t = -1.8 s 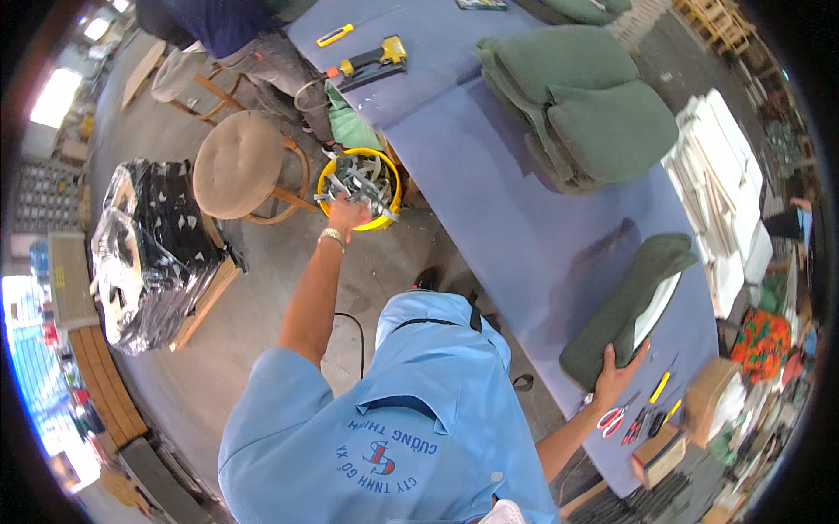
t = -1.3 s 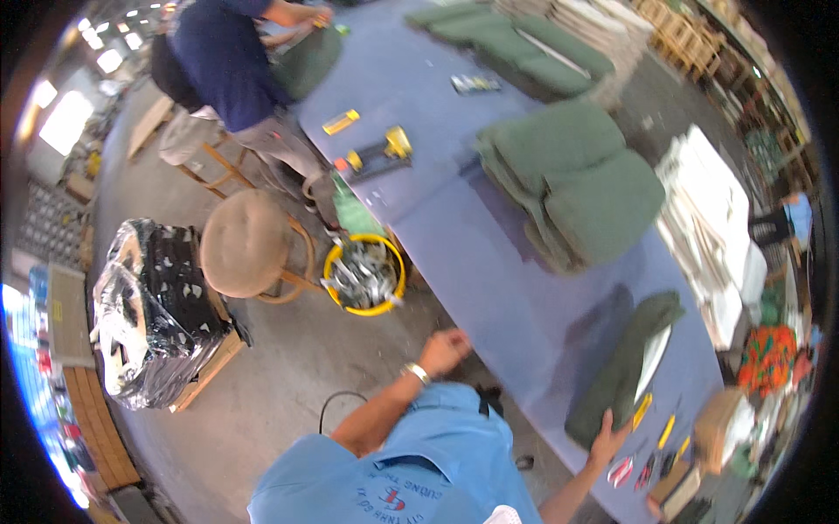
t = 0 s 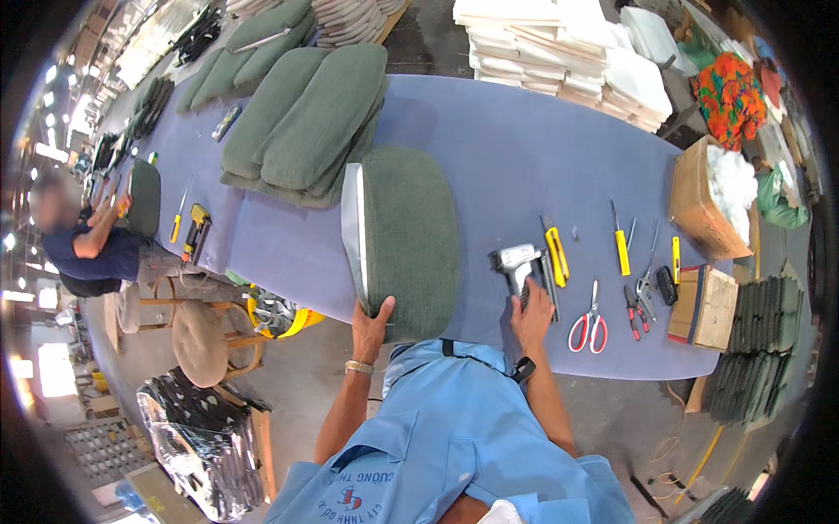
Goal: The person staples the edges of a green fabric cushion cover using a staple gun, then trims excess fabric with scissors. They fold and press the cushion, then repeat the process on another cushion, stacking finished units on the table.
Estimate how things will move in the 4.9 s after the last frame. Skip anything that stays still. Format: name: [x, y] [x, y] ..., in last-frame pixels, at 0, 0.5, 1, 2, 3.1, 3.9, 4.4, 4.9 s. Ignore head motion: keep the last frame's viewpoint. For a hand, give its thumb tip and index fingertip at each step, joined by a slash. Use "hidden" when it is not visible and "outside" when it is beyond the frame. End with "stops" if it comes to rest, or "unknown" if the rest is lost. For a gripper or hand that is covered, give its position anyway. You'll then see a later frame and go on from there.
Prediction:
green fabric-covered cushion: [402, 242] [421, 243] [439, 234] [444, 235] [423, 270] [409, 269] [429, 266] [442, 265]
silver pneumatic staple gun: [522, 270] [550, 257] stops
left hand: [393, 300]/[375, 292] [397, 285]/[408, 291] [412, 288]/[415, 279] [443, 251]/[429, 221] [388, 312]/[375, 291] [479, 253]/[457, 212] [471, 267]/[454, 225] [388, 333]/[370, 304]
right hand: [514, 299]/[530, 280] [476, 263]/[491, 245] [439, 316]/[465, 260] [425, 198]/[453, 153] [460, 208]/[466, 195] [495, 192]/[481, 197] [516, 175]/[504, 188] [542, 166]/[527, 184]

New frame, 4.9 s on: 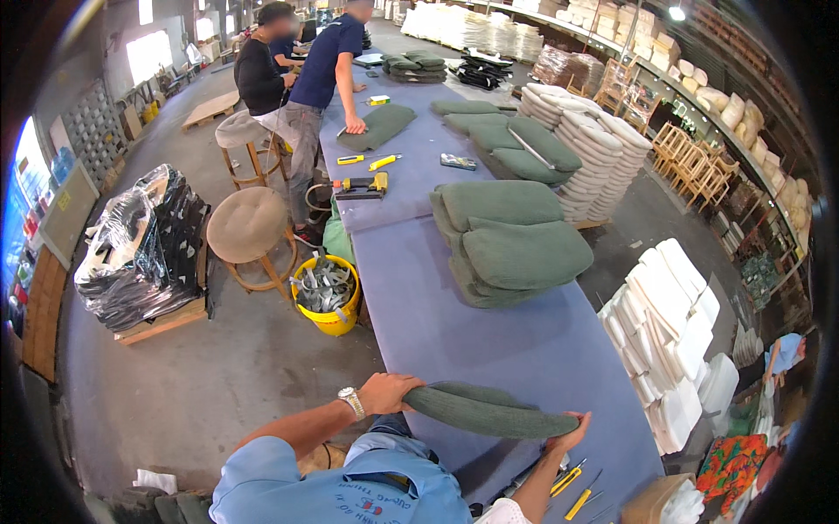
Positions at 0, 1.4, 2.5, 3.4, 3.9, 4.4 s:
green fabric-covered cushion: [488, 411] [545, 366] [539, 368] [560, 357] [564, 353] [590, 392]
left hand: [413, 412]/[425, 384] [513, 406]/[514, 358] [522, 347]/[543, 293] [620, 374]/[627, 361] [622, 370]/[631, 356] [601, 396]/[608, 354]
right hand: [592, 415]/[574, 417] [614, 321]/[592, 328] [634, 423]/[616, 409] [662, 365]/[629, 343] [663, 364]/[635, 338] [670, 386]/[634, 367]

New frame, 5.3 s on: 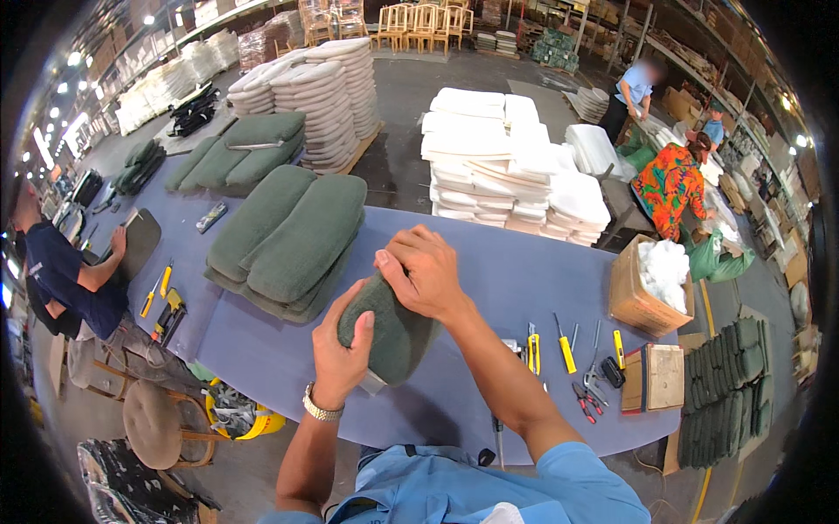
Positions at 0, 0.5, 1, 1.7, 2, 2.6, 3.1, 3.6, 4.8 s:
green fabric-covered cushion: [389, 327] [342, 327] [337, 389] [407, 317] [420, 304] [429, 302] [472, 342] [402, 381] [377, 391]
yellow-handled screwdriver: [565, 351] [565, 351] [565, 351] [565, 351] [565, 351] [565, 351] [565, 351] [565, 351] [594, 342]
left hand: [371, 312]/[360, 281] [287, 350]/[281, 321] [265, 435]/[261, 413] [403, 376]/[384, 339] [395, 343]/[395, 325] [399, 353]/[400, 340] [373, 344]/[381, 349] [304, 347]/[313, 352] [277, 333]/[281, 332]
right hand: [383, 251]/[387, 258] [394, 271]/[385, 282] [426, 320]/[413, 329] [402, 251]/[389, 259] [439, 218]/[420, 233] [461, 221]/[439, 233] [532, 305]/[523, 291] [463, 409]/[464, 375] [596, 355]/[611, 348]

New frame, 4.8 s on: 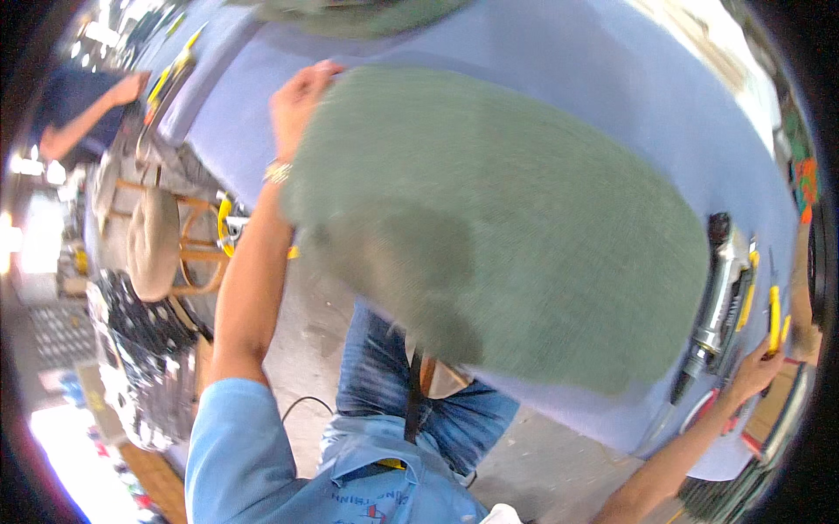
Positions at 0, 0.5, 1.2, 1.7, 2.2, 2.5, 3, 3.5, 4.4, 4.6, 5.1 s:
green fabric-covered cushion: [492, 229] [522, 196] [522, 198] [544, 205] [576, 223] [584, 221] [588, 254] [530, 205] [555, 223] [651, 221] hidden
yellow-handled screwdriver: [775, 314] [727, 312] [705, 292] [716, 327] [710, 319] [711, 322] [705, 357] [673, 314] [677, 341] [686, 331] [686, 331]
red and white scissors: [705, 403] [705, 403] [705, 403] [705, 403] [705, 403] [705, 403] [705, 403] [705, 403] [705, 403] [705, 403] [712, 356]
left hand: [324, 66]/[335, 73] [349, 118]/[371, 108] [325, 152]/[322, 96] [583, 338]/[647, 347] [655, 303]/[678, 277] [628, 299]/[678, 279] [624, 296]/[664, 285] [670, 283]/[688, 259] [654, 275]/[695, 274] [735, 157]/[789, 157] unknown
right hand: [771, 335]/[781, 337] [701, 303]/[701, 303] [691, 276]/[668, 276] [701, 293]/[695, 275] [702, 293]/[691, 267] [706, 299]/[695, 268] [701, 329]/[698, 303] [666, 300]/[697, 287] [671, 320]/[687, 297] [694, 357]/[710, 340] [707, 367]/[726, 362]

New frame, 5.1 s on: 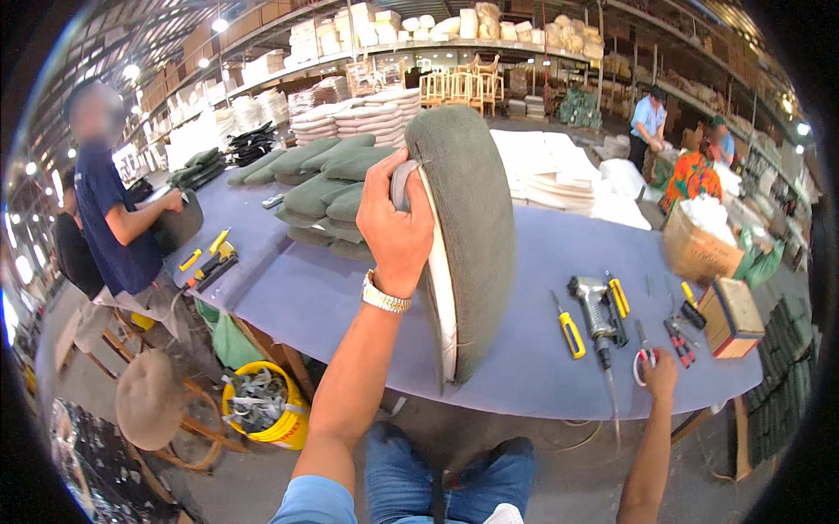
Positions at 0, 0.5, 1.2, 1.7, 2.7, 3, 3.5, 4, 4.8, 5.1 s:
green fabric-covered cushion: [459, 236] [494, 243] [526, 240] [524, 237] [536, 241] [537, 243] [543, 244] [545, 245] [541, 243] [453, 241]
red and white scissors: [644, 358] [642, 332] [538, 294] [528, 291] [547, 288] [544, 291] [545, 295] [547, 300] [545, 307] [605, 336]
left hand: [412, 175]/[404, 155] [463, 190]/[463, 170] [504, 200]/[507, 171] [494, 194]/[495, 170] [516, 212]/[524, 187] [520, 217]/[524, 189] [525, 218]/[530, 193] [522, 211]/[524, 194] [501, 198]/[505, 169] [391, 198]/[381, 172]
right hand: [645, 365]/[656, 350] [632, 341]/[639, 313] [523, 306]/[524, 288] [511, 298]/[513, 282] [520, 285]/[527, 281] [513, 287]/[527, 282] [514, 287]/[527, 281] [521, 296]/[527, 289] [513, 316]/[524, 300] [598, 339]/[615, 324]

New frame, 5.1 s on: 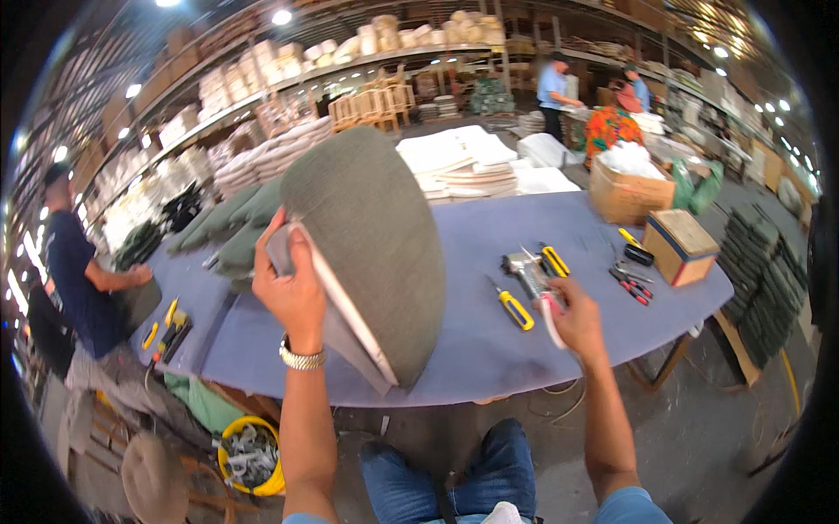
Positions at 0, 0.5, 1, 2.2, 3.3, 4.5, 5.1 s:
green fabric-covered cushion: [361, 255] [410, 251] [431, 260] [461, 317] [374, 349] [386, 357] [391, 359]
red and white scissors: [545, 301] [592, 316] stops
left hand: [296, 233]/[282, 212] [363, 212]/[358, 188] [413, 212]/[408, 192] [440, 314]/[439, 302] [473, 303]/[460, 299] [495, 335]/[486, 326] [498, 330]/[490, 315]
right hand: [539, 306]/[553, 287] [548, 252]/[548, 224] [462, 151]/[448, 136] [490, 253]/[496, 253] [488, 292]/[485, 284] [501, 327]/[504, 325] [506, 322]/[508, 328]

